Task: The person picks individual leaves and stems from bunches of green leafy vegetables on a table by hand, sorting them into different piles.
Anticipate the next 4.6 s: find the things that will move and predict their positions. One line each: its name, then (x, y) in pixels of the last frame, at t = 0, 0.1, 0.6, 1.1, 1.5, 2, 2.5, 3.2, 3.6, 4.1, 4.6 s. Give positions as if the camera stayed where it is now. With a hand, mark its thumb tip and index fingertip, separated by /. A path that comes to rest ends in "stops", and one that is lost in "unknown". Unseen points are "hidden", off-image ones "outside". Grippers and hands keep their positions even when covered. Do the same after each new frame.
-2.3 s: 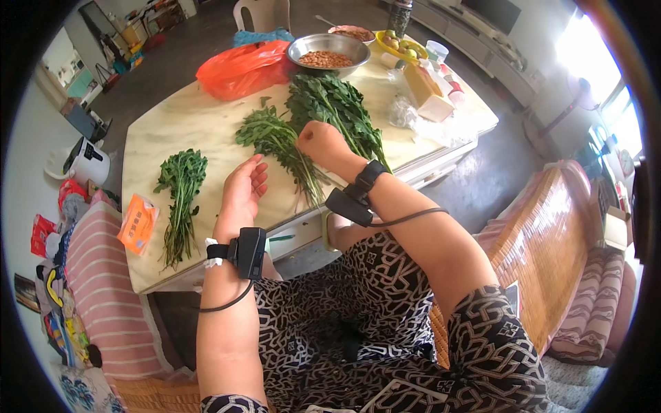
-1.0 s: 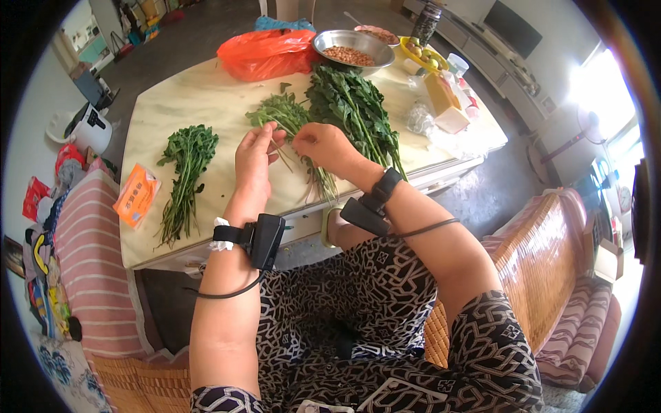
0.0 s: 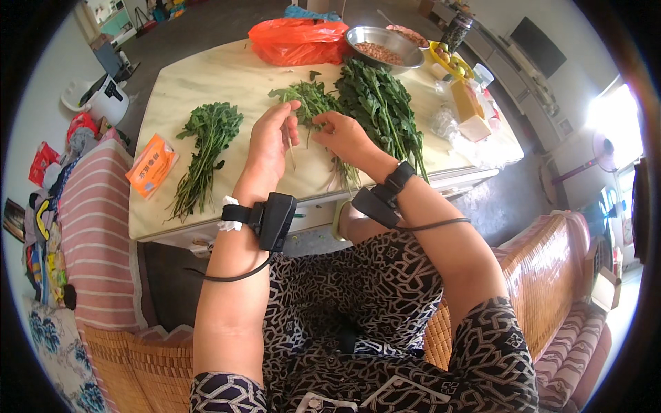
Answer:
small bunch of leafy green stems: (288, 138) (291, 140) (279, 140) (298, 140) (302, 137) (287, 138) (289, 141) (295, 135) (291, 137) stops
left hand: (285, 107)/(298, 105) (288, 107)/(300, 106) (272, 110)/(283, 109) (295, 112)/(306, 112) (292, 109)/(304, 108) (279, 114)/(288, 113) (285, 117)/(295, 117) (289, 117)/(301, 116) (283, 115)/(293, 116) stops
right hand: (314, 137)/(318, 128) (309, 137)/(313, 133) (347, 97)/(344, 102) (326, 106)/(325, 111) (308, 133)/(310, 137) (332, 139)/(339, 137) (332, 137)/(340, 134) (306, 142)/(314, 141) (325, 130)/(327, 132) (342, 141)/(347, 136) (342, 129)/(344, 124)

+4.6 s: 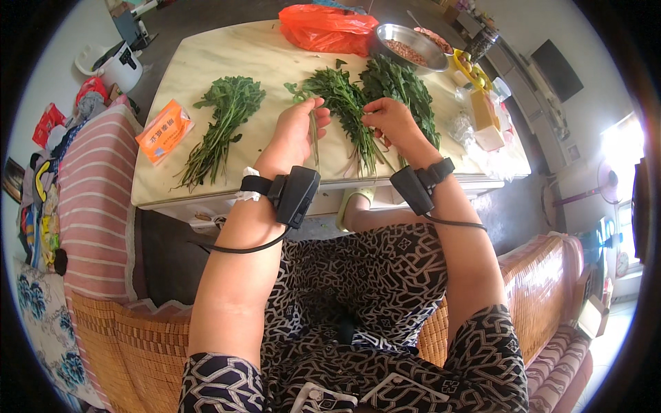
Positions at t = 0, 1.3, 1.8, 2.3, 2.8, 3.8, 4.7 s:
small bunch of leafy green stems: (313, 122) (335, 123) (338, 122) (331, 120) (329, 122) (325, 123) (336, 127)
left hand: (311, 99)/(321, 103) (336, 108)/(347, 110) (338, 103)/(347, 105) (338, 106)/(342, 99) (333, 103)/(338, 96) (330, 104)/(335, 103) (338, 102)/(349, 109)
right hand: (365, 119)/(367, 115) (345, 116)/(343, 117) (349, 117)/(349, 112) (359, 108)/(358, 104) (345, 122)/(350, 133) (350, 115)/(350, 124) (337, 122)/(336, 110)

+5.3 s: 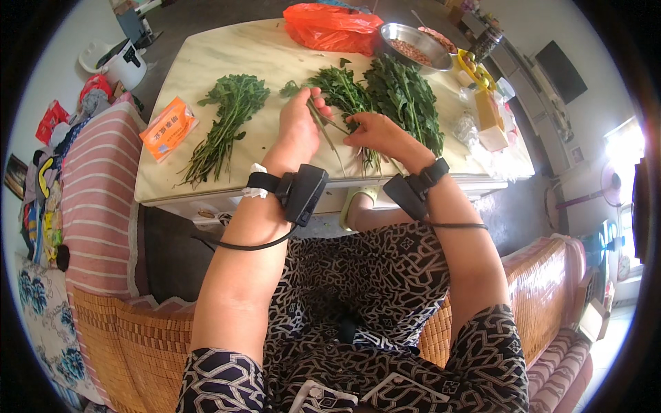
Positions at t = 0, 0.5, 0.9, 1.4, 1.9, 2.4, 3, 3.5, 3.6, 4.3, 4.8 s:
small bunch of leafy green stems: (314, 112) (308, 113) (316, 118) (319, 119) (320, 119) (322, 120) (335, 118) (322, 104) (315, 100) (227, 101) (228, 100)
left hand: (306, 89)/(317, 92) (301, 89)/(315, 90) (311, 93)/(325, 96) (316, 94)/(328, 98) (316, 95)/(329, 98) (320, 95)/(331, 99) (334, 97)/(345, 103) (328, 94)/(334, 104) (321, 91)/(325, 101) (238, 105)/(228, 103) (235, 107)/(226, 93)
right hand: (350, 141)/(349, 125) (364, 131)/(371, 130) (364, 134)/(373, 132) (361, 141)/(371, 137) (364, 130)/(369, 131) (362, 116)/(365, 107) (346, 115)/(346, 118) (348, 108)/(347, 113) (349, 108)/(349, 115) (354, 112)/(351, 115) (356, 115)/(354, 119)

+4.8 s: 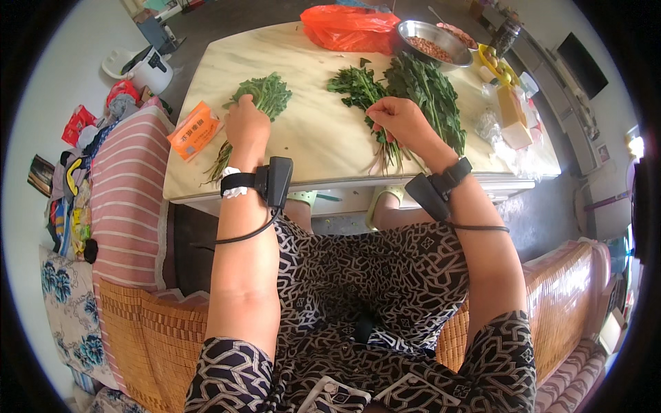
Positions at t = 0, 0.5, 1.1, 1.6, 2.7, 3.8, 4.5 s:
small bunch of leafy green stems: hidden hidden hidden hidden hidden (336, 110) (350, 105)
left hand: (258, 110)/(249, 97) (268, 106)/(258, 95) (264, 123)/(267, 117) (269, 118)/(270, 116) (354, 103)/(359, 102) (336, 98)/(346, 98) (347, 100)/(353, 106)
right hand: (374, 114)/(373, 119) (376, 114)/(374, 118) (386, 112)/(386, 118) (388, 128)/(393, 130) (384, 110)/(386, 112) (388, 126)/(392, 123) (357, 127)/(362, 124)

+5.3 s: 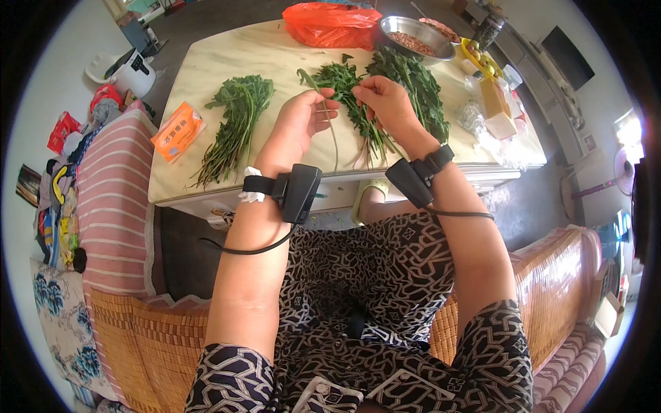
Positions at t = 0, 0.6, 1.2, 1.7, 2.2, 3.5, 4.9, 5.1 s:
small bunch of leafy green stems: (323, 104) (330, 100) (314, 108) (315, 109) (319, 107) (326, 108) (336, 114) (333, 112)
right hand: (357, 91)/(359, 94) (342, 112)/(346, 110) (372, 114)/(376, 114) (368, 120)/(377, 122) (367, 100)/(371, 103) (359, 110)/(359, 108) (369, 73)/(367, 74) (346, 98)/(347, 100)

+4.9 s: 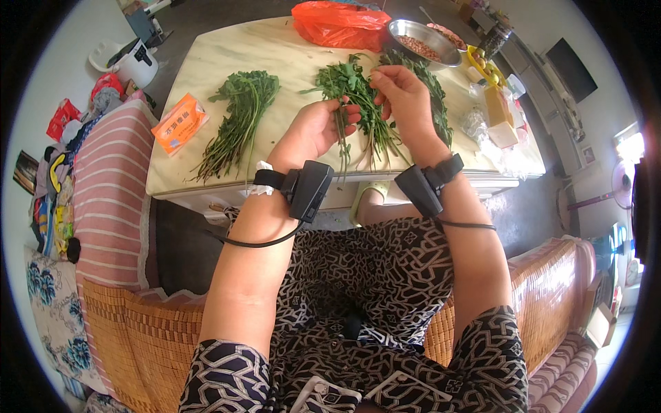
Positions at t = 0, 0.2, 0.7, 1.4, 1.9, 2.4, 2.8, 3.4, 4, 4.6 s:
small bunch of leafy green stems: (340, 115) (337, 112) (329, 108) (243, 79) (233, 101) hidden hidden hidden hidden hidden
left hand: (337, 99)/(348, 99) (331, 94)/(343, 94) (318, 89)/(330, 87) (248, 74)/(255, 69) (232, 106)/(230, 100) (236, 114)/(230, 107) (226, 103)/(229, 101) (270, 203)/(278, 211) (286, 205)/(293, 216) (273, 202)/(283, 213)
right hand: (376, 75)/(374, 76) (351, 99)/(352, 100) (342, 122)/(347, 127) (348, 114)/(350, 119) (356, 111)/(358, 118) (362, 113)/(362, 116) (362, 105)/(361, 104) (361, 98)/(356, 98) (362, 100)/(359, 100) (363, 103)/(361, 103)

